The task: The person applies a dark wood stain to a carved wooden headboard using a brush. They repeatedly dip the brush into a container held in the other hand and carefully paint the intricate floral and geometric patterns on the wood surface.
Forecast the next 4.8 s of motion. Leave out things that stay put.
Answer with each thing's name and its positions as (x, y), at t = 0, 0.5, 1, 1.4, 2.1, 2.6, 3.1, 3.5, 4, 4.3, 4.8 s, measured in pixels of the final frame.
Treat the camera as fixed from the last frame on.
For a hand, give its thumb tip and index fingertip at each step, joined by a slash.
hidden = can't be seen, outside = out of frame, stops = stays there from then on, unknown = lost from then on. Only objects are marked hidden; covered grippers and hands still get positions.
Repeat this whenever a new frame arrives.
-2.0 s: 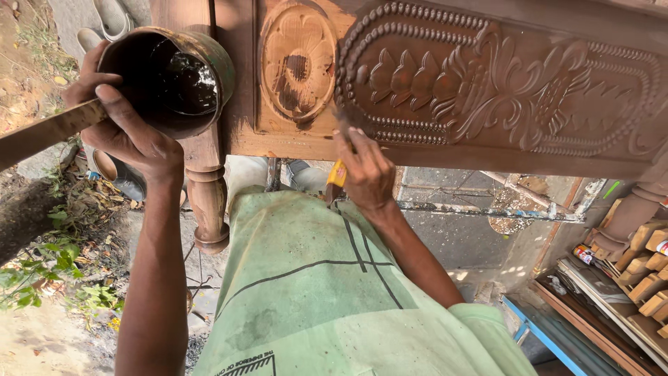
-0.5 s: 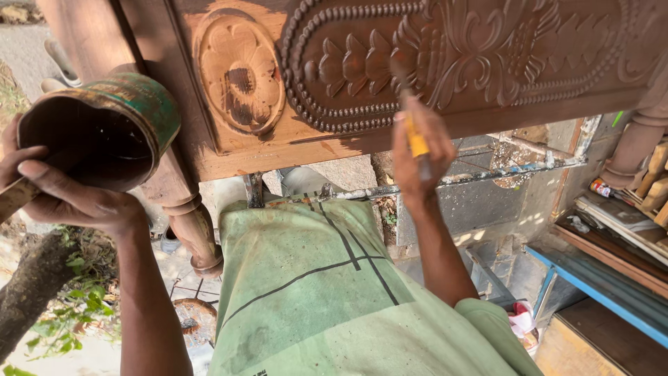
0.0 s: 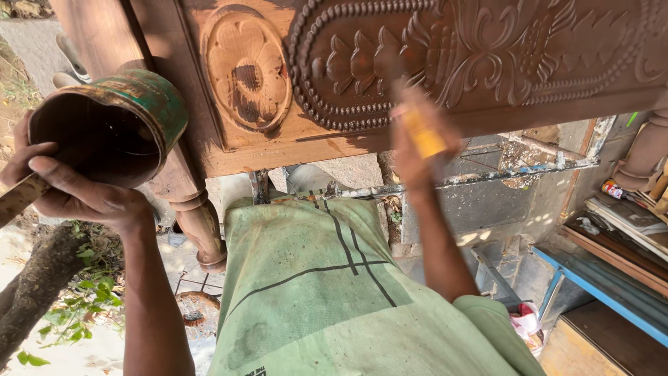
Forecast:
green stain can: (109, 131) (112, 128) (108, 128) (112, 134) (108, 132) (106, 135) (110, 137) (111, 134) (106, 132) (96, 130) (124, 138)
yellow-handled paintbrush: (417, 123) (327, 138) (284, 138) (449, 96) (327, 143) (513, 135) (423, 154) (377, 141) (430, 153) (311, 158) (360, 132)
wooden stirring stick: (23, 194) (19, 202) (26, 193) (22, 208) (12, 207) (26, 198) (27, 197) (26, 204) (0, 206) outside hidden
left hand: (36, 157)/(47, 152) (36, 157)/(40, 150) (24, 164)/(43, 147) (45, 172)/(57, 163) (27, 170)/(44, 160) (42, 177)/(52, 162) (46, 176)/(27, 162) (47, 171)/(53, 164) (39, 157)/(47, 147) (37, 158)/(46, 140) (52, 144)/(70, 148)
right hand: (403, 110)/(413, 94) (315, 116)/(316, 101) (288, 134)/(291, 99) (441, 88)/(451, 69) (314, 145)/(336, 101) (491, 119)/(507, 104) (425, 127)/(422, 117) (370, 136)/(370, 131) (408, 145)/(409, 134) (310, 152)/(307, 144) (335, 140)/(326, 130)

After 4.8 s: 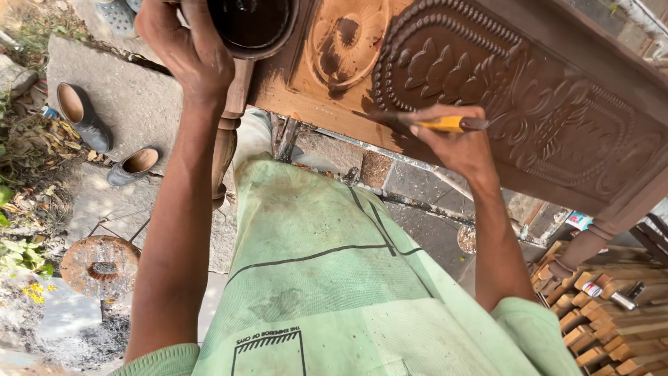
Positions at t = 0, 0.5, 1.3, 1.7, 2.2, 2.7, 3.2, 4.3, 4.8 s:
green stain can: (248, 21) (245, 21) outside (249, 16) (237, 1) outside outside outside outside
yellow-handled paintbrush: (433, 123) (408, 111) (318, 159) (455, 179) (423, 172) (379, 146) (352, 138) outside outside
left hand: outside/(195, 2) outside outside outside outside outside outside (277, 34)/outside (292, 13)/outside
right hand: (406, 122)/(404, 109) (396, 126)/(391, 114) (326, 151)/(327, 149) (436, 161)/(437, 159) (411, 159)/(414, 159) (368, 140)/(376, 138) (363, 139)/(367, 132) (247, 1)/outside outside

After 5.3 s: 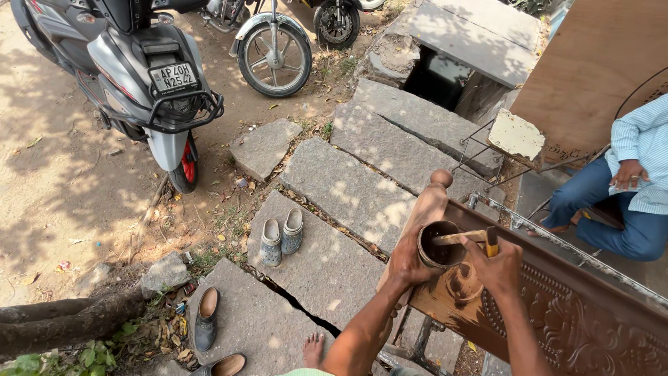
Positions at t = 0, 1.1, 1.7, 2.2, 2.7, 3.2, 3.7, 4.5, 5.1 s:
green stain can: (443, 245) (439, 234) (442, 264) (466, 305) outside outside outside outside outside
yellow-handled paintbrush: (492, 243) (474, 265) (523, 294) (563, 360) outside outside outside outside outside
wooden stirring stick: (461, 237) (446, 247) (475, 266) (495, 325) outside outside outside outside outside
left hand: (445, 269)/(421, 223) (457, 260)/(433, 213) (472, 290)/(465, 241) (504, 337)/(517, 283) outside outside outside outside outside
right hand: (467, 244)/(474, 245) (463, 256)/(470, 248) (509, 282)/(526, 275) (560, 343)/(559, 344) outside outside outside outside outside

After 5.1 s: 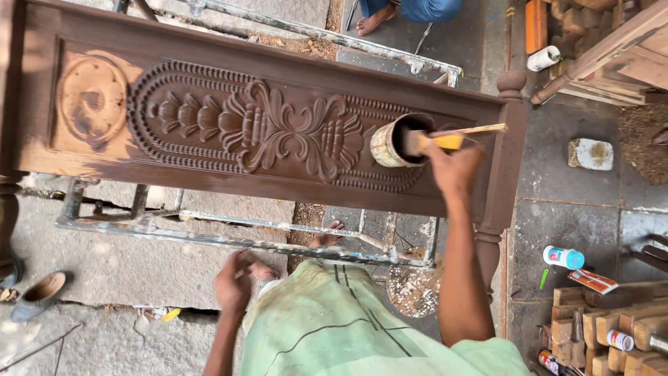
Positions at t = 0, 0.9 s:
yellow-handled paintbrush: (435, 142) (435, 186)
left hand: (245, 265)/(246, 254) (86, 275)/(97, 285)
right hand: (430, 140)/(439, 138) (431, 160)/(437, 159)

